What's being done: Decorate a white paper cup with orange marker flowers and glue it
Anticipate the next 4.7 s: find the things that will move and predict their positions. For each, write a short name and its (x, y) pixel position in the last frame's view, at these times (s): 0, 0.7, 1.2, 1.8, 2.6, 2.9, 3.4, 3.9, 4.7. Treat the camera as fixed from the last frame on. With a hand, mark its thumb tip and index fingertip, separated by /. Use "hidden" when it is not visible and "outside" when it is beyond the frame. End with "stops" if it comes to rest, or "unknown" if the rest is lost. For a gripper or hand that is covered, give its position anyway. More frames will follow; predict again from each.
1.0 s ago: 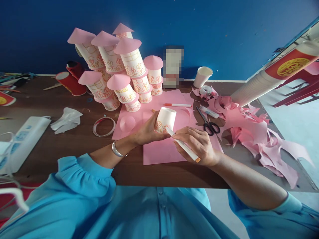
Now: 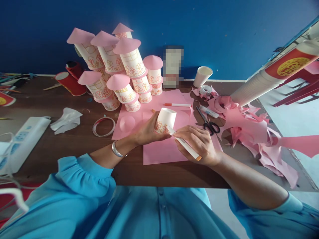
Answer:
white marker with orange end: (184, 144) (185, 144) (185, 143) (185, 144) (185, 143) (185, 143) (185, 143) (184, 144) (190, 139)
left hand: (173, 136)/(167, 116) (172, 134)/(168, 114) (172, 134)/(168, 114) (173, 135)/(167, 114) (171, 132)/(168, 112) (171, 133)/(168, 112) (172, 132)/(168, 114) (170, 132)/(166, 113) (170, 130)/(168, 111)
right hand: (178, 141)/(173, 136) (178, 141)/(175, 137) (178, 140)/(174, 136) (178, 140)/(174, 137) (178, 140)/(173, 135) (178, 139)/(175, 136) (177, 139)/(176, 137) (178, 140)/(174, 137) (182, 135)/(180, 130)

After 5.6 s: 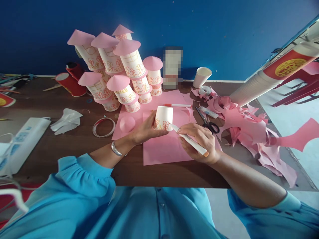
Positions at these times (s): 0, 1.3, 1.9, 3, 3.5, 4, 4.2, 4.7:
white marker with orange end: (190, 140) (184, 145) (185, 144) (188, 144) stops
right hand: (180, 137)/(177, 133) (177, 143)/(172, 139) (176, 141)/(174, 139) (178, 139)/(175, 137) (180, 137)/(176, 136) stops

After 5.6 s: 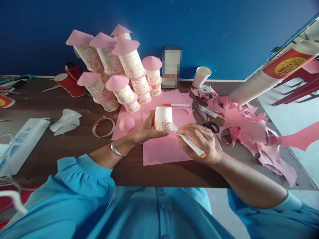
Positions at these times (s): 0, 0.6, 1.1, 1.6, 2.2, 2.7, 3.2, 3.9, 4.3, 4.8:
white marker with orange end: (188, 141) (187, 143) (194, 134) (188, 135) (186, 146) stops
right hand: (179, 136)/(177, 135) (178, 138)/(176, 137) (184, 132)/(182, 124) (180, 135)/(177, 126) (177, 142)/(174, 139) (177, 141)/(173, 140) (175, 141)/(173, 140) (176, 139)/(173, 138) stops

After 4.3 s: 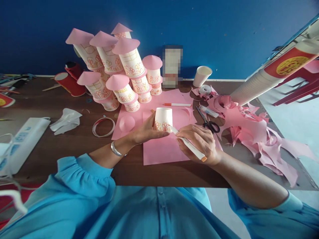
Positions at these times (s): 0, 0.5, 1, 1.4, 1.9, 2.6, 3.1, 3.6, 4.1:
white marker with orange end: (188, 144) (187, 144) (189, 142) (188, 143) (189, 144) (188, 143) (187, 145) (195, 138) (190, 134)
left hand: (171, 134)/(167, 116) (171, 135)/(168, 118) (172, 134)/(168, 119) (171, 134)/(168, 118) (171, 133)/(168, 120) (171, 133)/(168, 120) (170, 134)/(168, 119) (169, 132)/(169, 112) (167, 128)/(171, 112)
right hand: (178, 138)/(176, 138) (177, 138)/(174, 138) (179, 136)/(177, 136) (178, 137)/(175, 138) (179, 138)/(176, 138) (178, 138)/(176, 138) (177, 138)/(175, 139) (185, 133)/(182, 128) (181, 133)/(179, 124)

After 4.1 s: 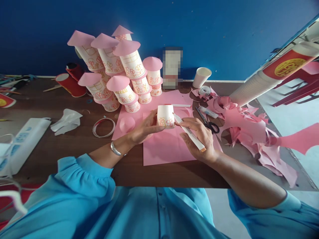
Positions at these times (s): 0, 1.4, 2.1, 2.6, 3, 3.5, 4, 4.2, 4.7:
white marker with orange end: (190, 134) (188, 142) (188, 144) (192, 142) (191, 142) (189, 144) stops
left hand: (167, 128)/(171, 113) (168, 132)/(170, 110) (168, 132)/(170, 110) (168, 132)/(170, 110) (160, 125)/(168, 110) (163, 129)/(168, 110) stops
right hand: (181, 133)/(179, 124) (179, 138)/(177, 136) (179, 139)/(176, 137) (181, 137)/(179, 134) (181, 138)/(179, 135) (179, 140)/(176, 138) (178, 140)/(177, 139) (178, 141)/(177, 141) (179, 141)/(177, 137)

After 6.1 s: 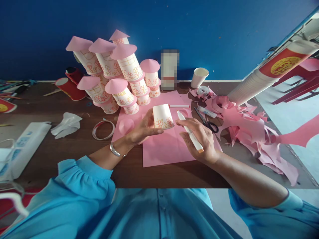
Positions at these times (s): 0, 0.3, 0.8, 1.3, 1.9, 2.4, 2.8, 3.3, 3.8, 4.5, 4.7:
white paper cup with flower drawings: (162, 116) (163, 115) (162, 117) (160, 116) (159, 116) (162, 122) (163, 121) (162, 120) (164, 120) (166, 124) (165, 124)
white marker with orange end: (191, 133) (189, 131) (184, 137) (191, 141) (189, 141) (189, 140) (191, 140) (189, 140) (190, 139) (189, 142) (188, 142)
left hand: (164, 131)/(166, 110) (167, 131)/(167, 107) (167, 131)/(169, 114) (165, 131)/(167, 107) (161, 130)/(166, 110) (169, 137)/(166, 114) (174, 137)/(165, 110) (174, 136)/(163, 110) (171, 133)/(165, 114) (175, 138)/(165, 118) (175, 138)/(165, 119)
right hand: (182, 134)/(178, 123) (179, 133)/(176, 123) (176, 139)/(171, 129) (181, 143)/(175, 130) (180, 138)/(177, 133) (180, 138)/(178, 130) (181, 137)/(179, 132) (181, 135)/(178, 133) (181, 135)/(179, 131) (179, 136)/(178, 135) (179, 137)/(178, 135)

